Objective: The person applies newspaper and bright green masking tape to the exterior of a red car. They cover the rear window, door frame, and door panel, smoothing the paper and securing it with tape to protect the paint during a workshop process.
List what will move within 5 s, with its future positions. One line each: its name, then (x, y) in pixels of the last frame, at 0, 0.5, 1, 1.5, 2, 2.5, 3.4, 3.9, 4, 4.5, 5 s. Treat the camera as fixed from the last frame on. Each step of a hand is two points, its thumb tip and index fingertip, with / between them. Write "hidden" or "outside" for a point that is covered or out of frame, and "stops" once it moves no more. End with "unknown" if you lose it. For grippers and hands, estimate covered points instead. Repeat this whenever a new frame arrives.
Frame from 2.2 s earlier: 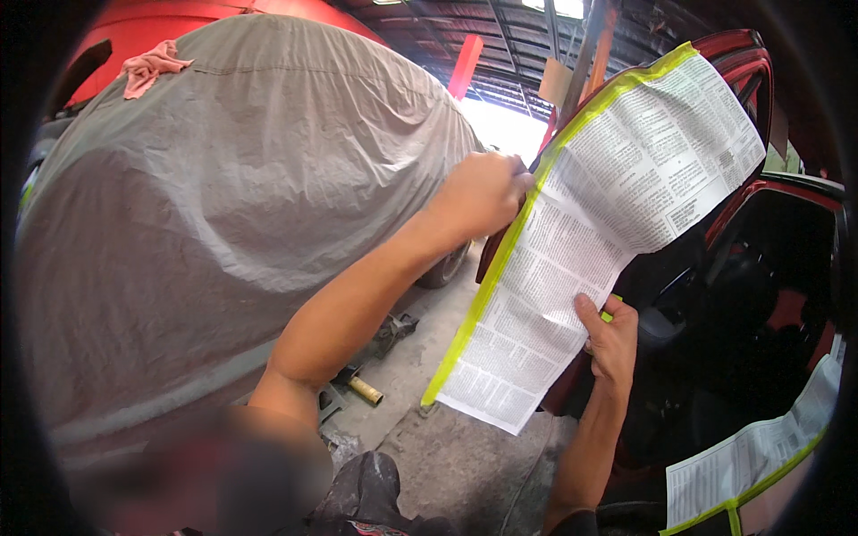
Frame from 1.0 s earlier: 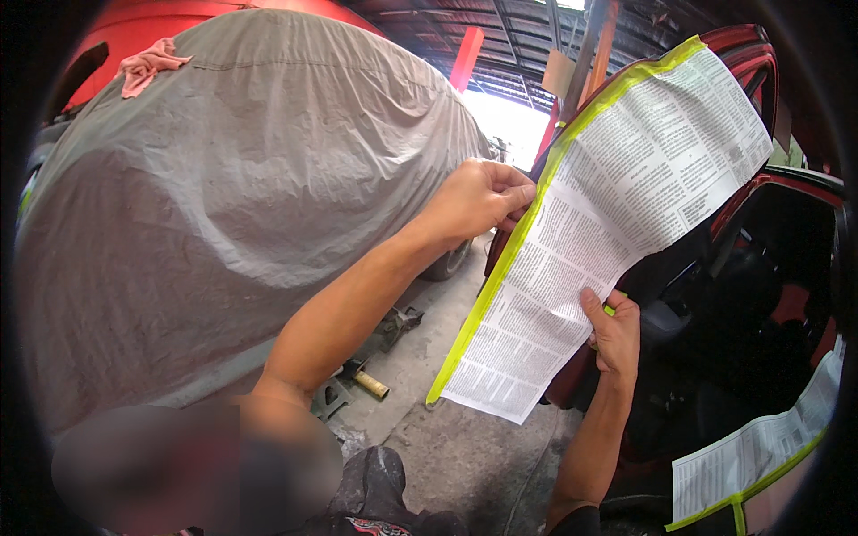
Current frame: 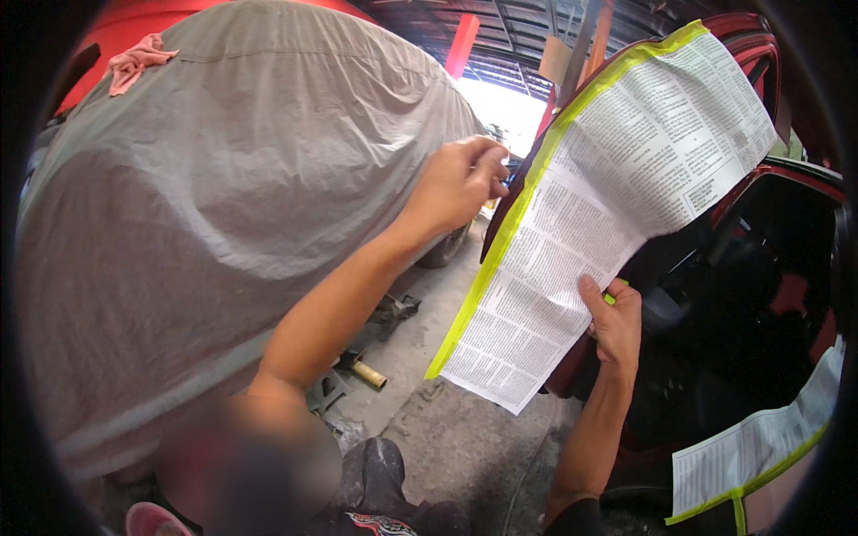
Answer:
left hand: (505, 157)/(505, 162) (522, 186)/(521, 198) (512, 171)/(521, 189) (522, 185)/(521, 189) (520, 190)/(518, 205) (524, 199)/(524, 211) (523, 184)/(521, 192) (524, 185)/(521, 195) (525, 187)/(523, 195) (519, 186)/(506, 180) (523, 188)/(515, 193)
right hand: (581, 279)/(576, 279) (582, 276)/(576, 277) (577, 281)/(573, 278) (574, 280)/(570, 277) (572, 279)/(569, 276) (573, 275)/(569, 276) (572, 276)/(569, 282) (570, 276)/(568, 281) (569, 277)/(568, 282) (572, 282)/(571, 283) (579, 298)/(582, 302)

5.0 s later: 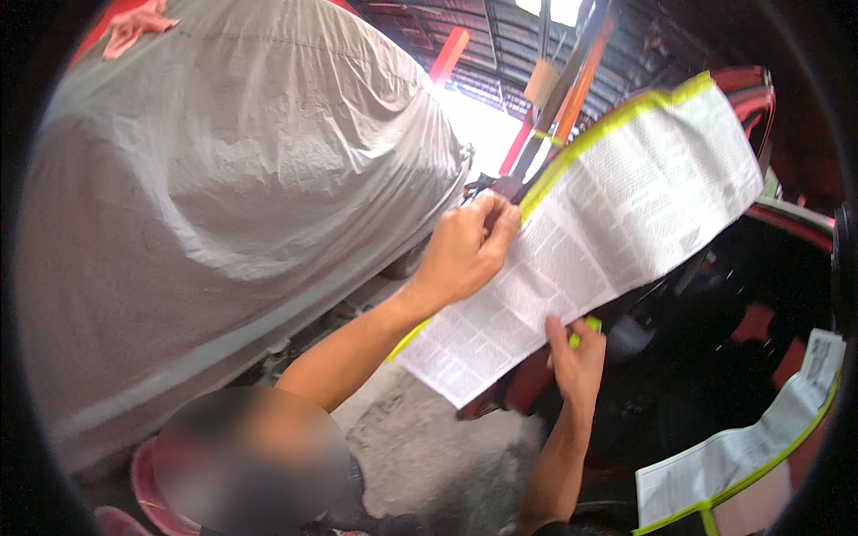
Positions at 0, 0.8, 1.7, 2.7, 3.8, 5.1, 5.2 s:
newspaper sheet edged with green tape: (583, 234) (578, 237) (576, 239) (573, 242) (566, 243) (584, 233) (583, 235)
roll of bright green masking tape: (585, 332) (636, 103) (620, 115) (583, 125) (584, 139) (547, 130) (547, 132)
left hand: (516, 213)/(505, 217) (520, 206)/(512, 213) (522, 207)/(514, 223) (494, 261)/(486, 257) (489, 251)/(484, 265) (478, 241)/(472, 270) (479, 241)/(472, 270)
right hand: (556, 322)/(557, 326) (582, 157)/(581, 138) (551, 172)/(571, 156) (540, 180)/(539, 173) (528, 207)/(538, 176) (507, 198)/(521, 180) (505, 198)/(521, 181)

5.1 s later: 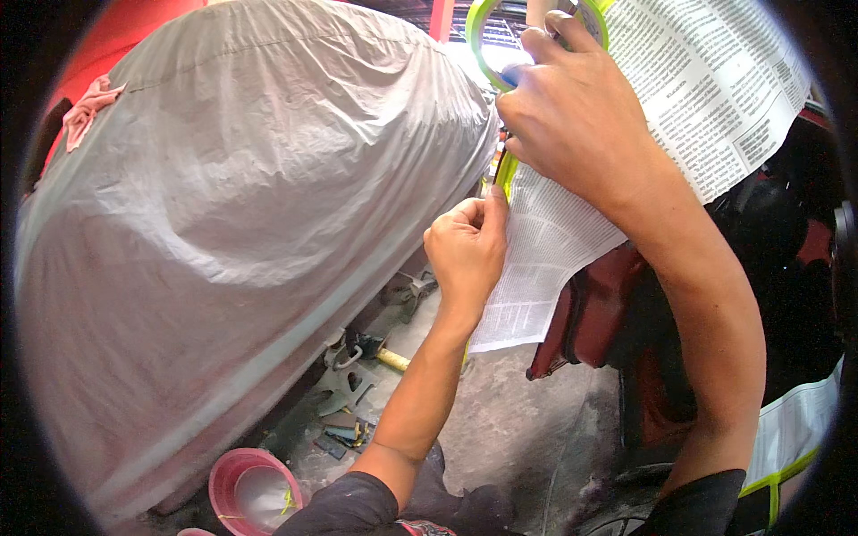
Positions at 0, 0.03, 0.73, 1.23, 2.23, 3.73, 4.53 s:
newspaper sheet edged with green tape: (623, 154) (623, 156) (609, 161) (603, 157) (609, 173) (648, 97) (699, 113)
roll of bright green masking tape: (536, 33) (537, 36) (546, 76) (544, 80) (528, 134) (706, 261) (742, 267)
left hand: (498, 188)/(500, 223) (499, 188)/(501, 223) (503, 254)/(495, 254) (498, 250)/(500, 263) (499, 244)/(507, 274) (502, 142)/(498, 126) (667, 138)/(712, 92)
right hand: (513, 129)/(525, 103) (511, 129)/(525, 103) (511, 156)/(516, 128) (512, 173)/(513, 145) (507, 200)/(506, 186) (625, 199)/(642, 189) (699, 229)/(747, 208)

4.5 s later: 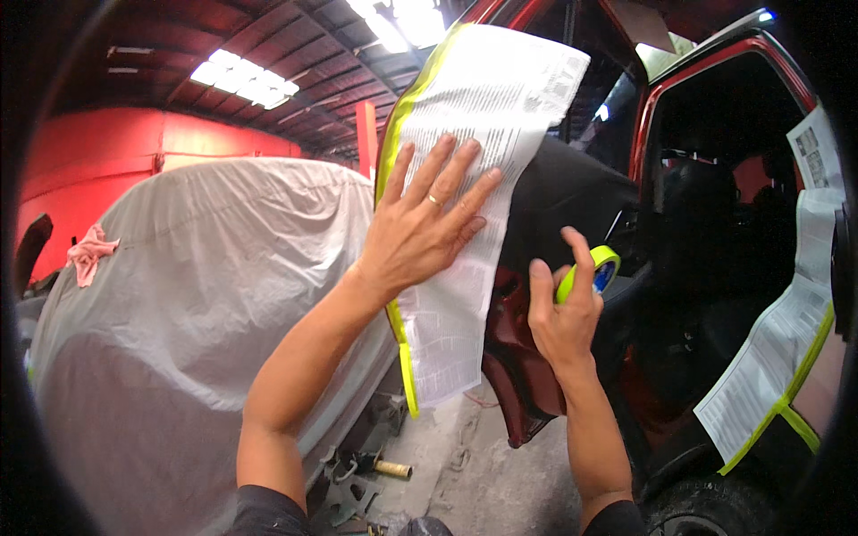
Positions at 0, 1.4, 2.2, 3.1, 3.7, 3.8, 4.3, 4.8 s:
newspaper sheet edged with green tape: (449, 208) (445, 190) (445, 190) (445, 190) (448, 204) (449, 205) (449, 209) (444, 219)
roll of bright green masking tape: (590, 275) (607, 268) (571, 302) (636, 237) (661, 173) (643, 154) (587, 137) (574, 158)
short strip of green tape: hidden hidden hidden (565, 254) (606, 151) (586, 142) (531, 119) (530, 134)
left hand: (477, 221)/(487, 169) (569, 314)/(577, 280) (542, 312)/(532, 300) (521, 268)/(511, 234) (498, 177)/(507, 113) (506, 184)/(508, 117) (538, 191)/(516, 114) (508, 100)/(492, 48)
right hand: (536, 270)/(571, 229) (545, 301)/(612, 213) (534, 350)/(589, 233) (589, 274)/(592, 225) (611, 151)/(607, 161) (591, 137)/(589, 149) (531, 117)/(540, 140) (517, 128)/(543, 150)

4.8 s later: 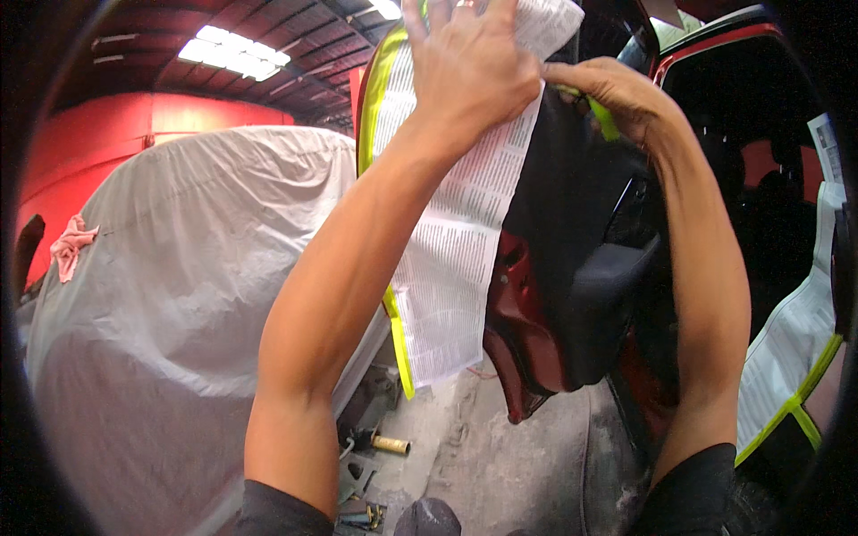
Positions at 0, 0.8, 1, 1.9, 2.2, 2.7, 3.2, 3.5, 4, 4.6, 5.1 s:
newspaper sheet edged with green tape: (449, 174) (389, 196) (389, 196) (389, 196) (389, 196) (389, 196) (403, 186) (399, 181) (400, 178) (418, 192) (405, 214)
roll of bright green masking tape: (598, 113) (634, 275) (629, 296) (539, 349) (574, 280) (601, 265) (550, 219) (533, 207) (543, 202) (434, 374) (482, 336)
short strip of green tape: (552, 78) (471, 86) stops
short strip of green tape: hidden hidden hidden (489, 387) (418, 356) (525, 260) (446, 240) (438, 218) (443, 215) stops
left hand: (524, 42)/outside (361, 220)/(334, 195) (380, 269)/(355, 246) (483, 395)/(472, 388) (397, 349)/(393, 345) (391, 287)/(379, 261) (439, 224)/(430, 197) (439, 221)/(432, 194) (432, 252)/(444, 215) (379, 289)/(383, 278) (392, 280)/(401, 278)
right hand: (534, 74)/(562, 102) (596, 284)/(597, 248) (598, 323)/(615, 264) (519, 368)/(521, 355) (565, 287)/(583, 250) (549, 261)/(554, 267) (467, 245)/(484, 238) (454, 222)/(473, 220) (470, 222)/(507, 224) (429, 339)/(432, 339) (435, 361)/(446, 336)

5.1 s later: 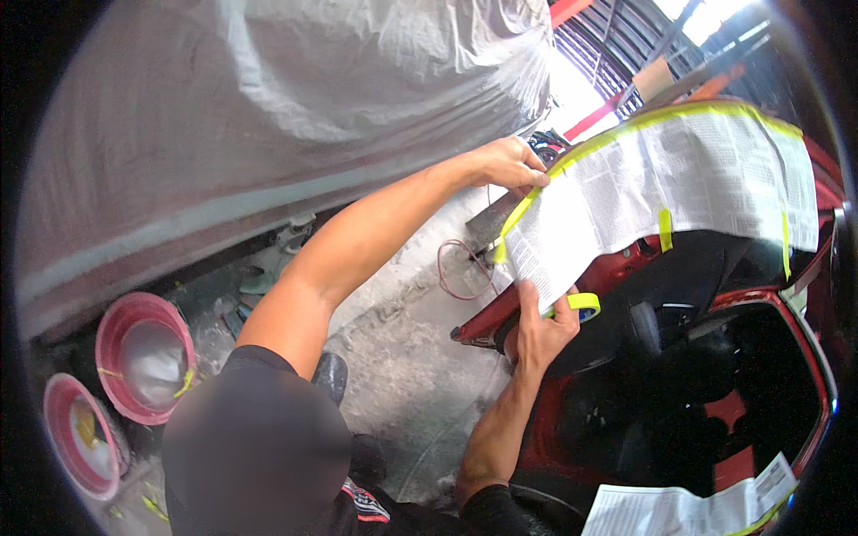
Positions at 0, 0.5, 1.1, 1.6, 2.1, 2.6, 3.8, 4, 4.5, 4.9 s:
roll of bright green masking tape: (574, 308) (500, 262) (545, 272) (585, 282) (581, 302) (580, 299) (560, 289) (553, 283) (541, 273) (531, 266)
left hand: (546, 183)/(547, 186) (546, 181)/(546, 184) (551, 183)/(551, 177) (551, 182)/(549, 172) (549, 188)/(553, 178) (550, 199)/(555, 178) (554, 220)/(557, 211) (553, 220)/(553, 212) (553, 223)/(552, 213) (552, 229)/(551, 217)
right hand: (518, 283)/(543, 273) (519, 236)/(533, 237) (606, 240)/(607, 245) (572, 248)/(584, 246) (572, 240)/(578, 246) (570, 239)/(574, 246) (563, 226)/(571, 234) (556, 232)/(574, 236) (552, 244)/(568, 243) (552, 238)/(562, 239)

